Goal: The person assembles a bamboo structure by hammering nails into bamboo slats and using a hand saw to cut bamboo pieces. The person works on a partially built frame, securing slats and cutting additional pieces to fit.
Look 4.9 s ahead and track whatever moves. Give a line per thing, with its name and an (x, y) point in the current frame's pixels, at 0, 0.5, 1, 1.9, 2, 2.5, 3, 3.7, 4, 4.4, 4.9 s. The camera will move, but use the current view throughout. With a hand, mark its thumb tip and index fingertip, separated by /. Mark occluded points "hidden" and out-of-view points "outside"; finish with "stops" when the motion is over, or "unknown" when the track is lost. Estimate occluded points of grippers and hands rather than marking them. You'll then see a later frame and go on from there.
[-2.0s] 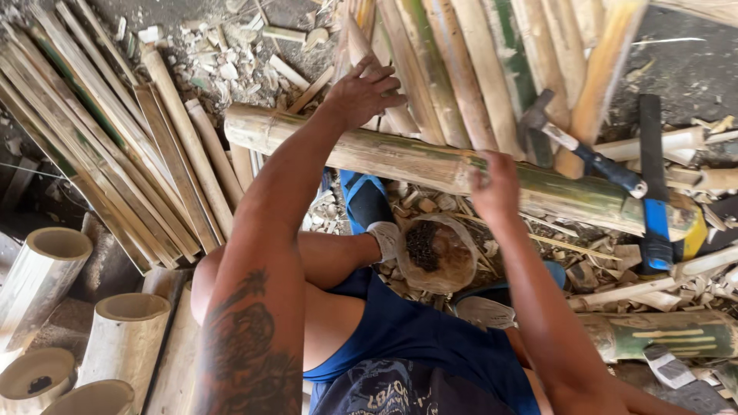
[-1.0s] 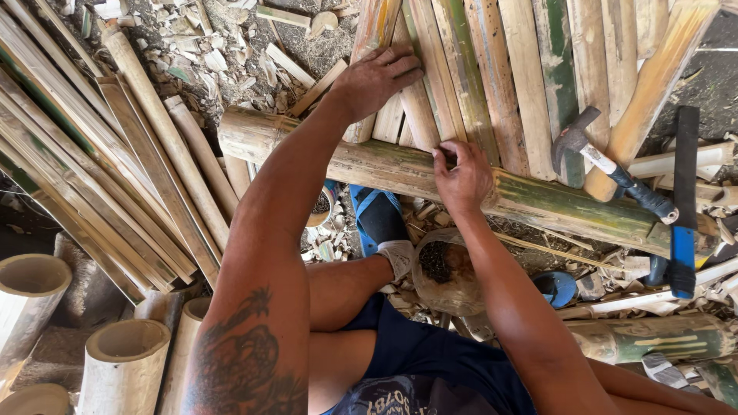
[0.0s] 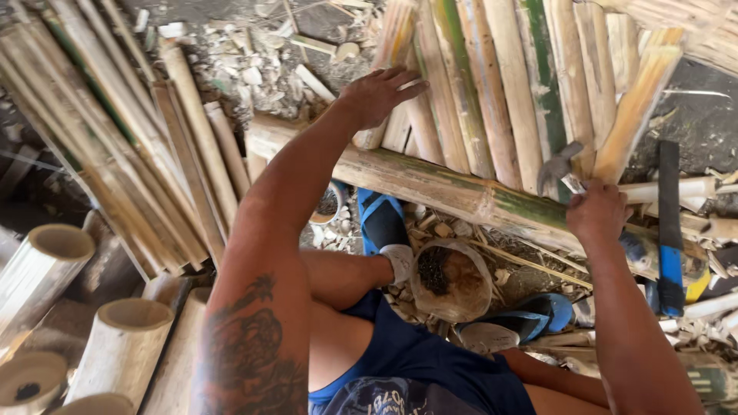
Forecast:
claw hammer: (582, 194) (422, 187) (452, 192) (503, 190) (508, 192) (485, 187) (503, 167) (515, 172) (499, 173) (507, 176) (496, 174)
long pale bamboo slat: (421, 119) (422, 103) stops
left hand: (381, 102)/(423, 86) (323, 204)/(325, 201) (329, 202)/(329, 196) (435, 142)/(434, 133) (445, 148)/(444, 139) (445, 162)/(445, 154) (447, 161)/(444, 154) (434, 157)/(455, 128) (435, 154)/(453, 127) stops
right hand: (575, 193)/(586, 178) (421, 173)/(413, 179) (450, 182)/(444, 185) (500, 186)/(505, 160) (503, 193)/(512, 159) (486, 199)/(489, 156) (491, 182)/(495, 153) (507, 193)/(519, 149) (497, 192)/(509, 153) (502, 195)/(515, 157) (491, 184)/(489, 148)

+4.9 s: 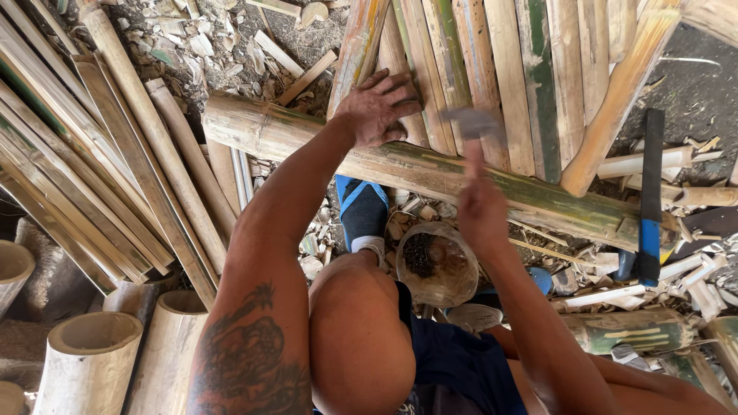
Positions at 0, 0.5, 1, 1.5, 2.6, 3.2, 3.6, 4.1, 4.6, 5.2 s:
claw hammer: (475, 168) (469, 166) (454, 183) (448, 180) (415, 143) (419, 92) (427, 81) (442, 88) (426, 66) (452, 73)
left hand: (402, 141)/(422, 109) (404, 141)/(424, 109) (403, 142)/(421, 107) (303, 189)/(302, 191) (365, 17)/(371, 17) (383, 29)/(387, 25) (384, 35)/(384, 32) (391, 67)/outside (397, 61)/outside (404, 61)/outside
right hand: (469, 177)/(468, 139) (464, 182)/(477, 141) (454, 196)/(460, 159) (441, 201)/(443, 167) (416, 159)/(413, 119) (416, 98)/(435, 53) (416, 97)/(436, 49) (423, 96)/(450, 58) (411, 88)/(435, 48) (448, 96)/(465, 53)

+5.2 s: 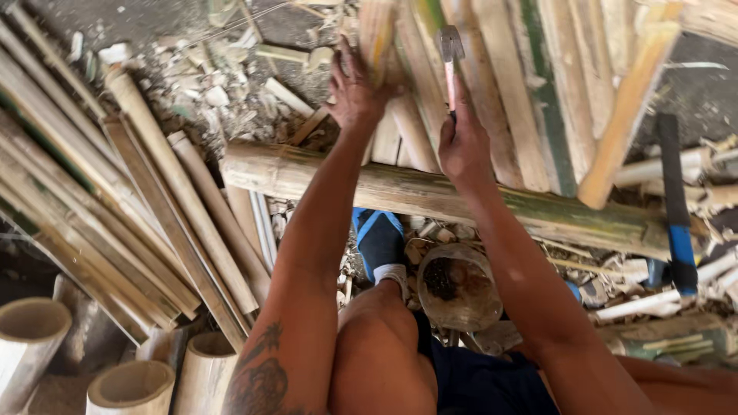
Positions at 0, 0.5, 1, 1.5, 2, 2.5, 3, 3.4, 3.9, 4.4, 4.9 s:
claw hammer: (453, 98) (528, 154) (541, 145) stops
blue-handled machete: (676, 203) (676, 203) (676, 203) (676, 203) (676, 203) (676, 203) (670, 234) outside outside (731, 236) outside
short bamboo piece: hidden outside outside outside outside (372, 144) (559, 180) hidden hidden hidden hidden
left hand: (404, 94)/(340, 38) (569, 186)/(598, 161) (671, 257)/(681, 243) (666, 254)/(668, 241) (648, 251)/(652, 242) (390, 164)/(379, 165) (519, 198)/(519, 176) (671, 233)/(663, 229) (665, 228)/(659, 223) (652, 236)/(651, 229) (642, 240)/(644, 232)
right hand: (450, 124)/(463, 84) (623, 193)/(630, 174) outside outside outside (535, 227)/(537, 206) (670, 259)/(704, 240) (695, 296)/(698, 300) (697, 275)/(707, 277) (725, 302)/outside outside

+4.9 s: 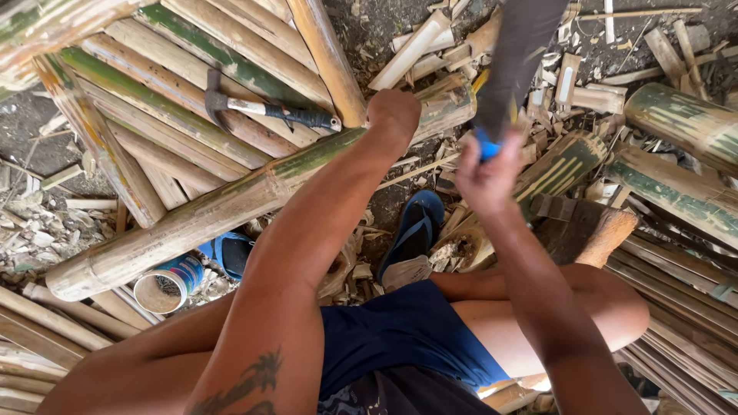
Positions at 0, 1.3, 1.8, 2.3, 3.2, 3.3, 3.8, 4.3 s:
blue-handled machete: (507, 75) (425, 88) (417, 79) (305, 91) (194, 146) (192, 146) (254, 129) (276, 165)
short bamboo piece: hidden hidden hidden (150, 177) (159, 208) stops
left hand: (396, 128)/(398, 120) (400, 124)/(398, 110) (386, 121)/(383, 117) (164, 166)/(163, 167) (159, 203)/(164, 178) stops
right hand: (468, 137)/(485, 125) (447, 140)/(460, 130) (440, 138)/(456, 128) (307, 173)/(310, 163) (200, 210)/(207, 192) (200, 208)/(206, 192) (264, 179)/(267, 173) (277, 172)/(283, 160)

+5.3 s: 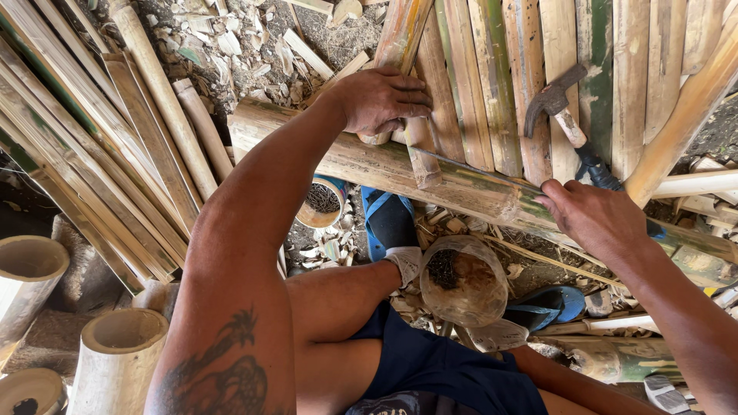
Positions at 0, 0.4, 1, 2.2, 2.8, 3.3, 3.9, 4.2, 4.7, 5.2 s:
blue-handled machete: (513, 183) (509, 181) (503, 184) outside (723, 257) (697, 256) (707, 266) outside (699, 240) (674, 201)
short bamboo piece: (421, 146) (420, 144) (417, 147) (694, 284) (684, 275) (674, 280) (678, 281) (675, 279) (641, 258) (412, 133)
left hand: (403, 130)/(432, 112) (400, 142)/(429, 109) (398, 139)/(429, 114) (667, 298)/(667, 280) (649, 285)/(656, 265) (647, 291)/(652, 269) (644, 289)/(657, 268) (641, 285)/(654, 262) (630, 273)/(630, 233) (400, 134)/(425, 117)
right hand: (541, 203)/(559, 199) (540, 201)/(557, 198) (534, 199)/(548, 200) (733, 354)/outside (705, 325)/(712, 324) (700, 322)/(725, 327) (727, 335)/outside (737, 344)/outside (690, 295)/(731, 288) (466, 179)/(477, 160)

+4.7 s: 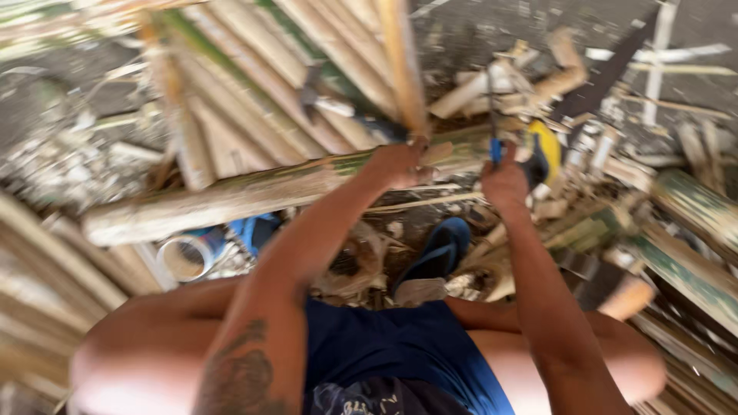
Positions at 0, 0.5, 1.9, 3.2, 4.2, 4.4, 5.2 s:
claw hammer: (352, 113) (352, 113) (336, 105) (328, 144) stops
blue-handled machete: (494, 121) (459, 104) (459, 104) (500, 124) (515, 129) (562, 148) (538, 131)
short bamboo piece: (431, 154) (217, 157) (218, 159) (304, 111) (488, 158) stops
left hand: (428, 169)/(417, 142) (208, 162)/(219, 141) (212, 170)/(214, 137) (303, 136)/(301, 97) (474, 171)/(472, 163) stops
right hand: (487, 162)/(508, 140) (278, 168)/(277, 150) (322, 116)/(327, 90) (484, 164)/(497, 148) (509, 183)/(525, 177) (528, 184)/(540, 178) (523, 180)/(537, 175)

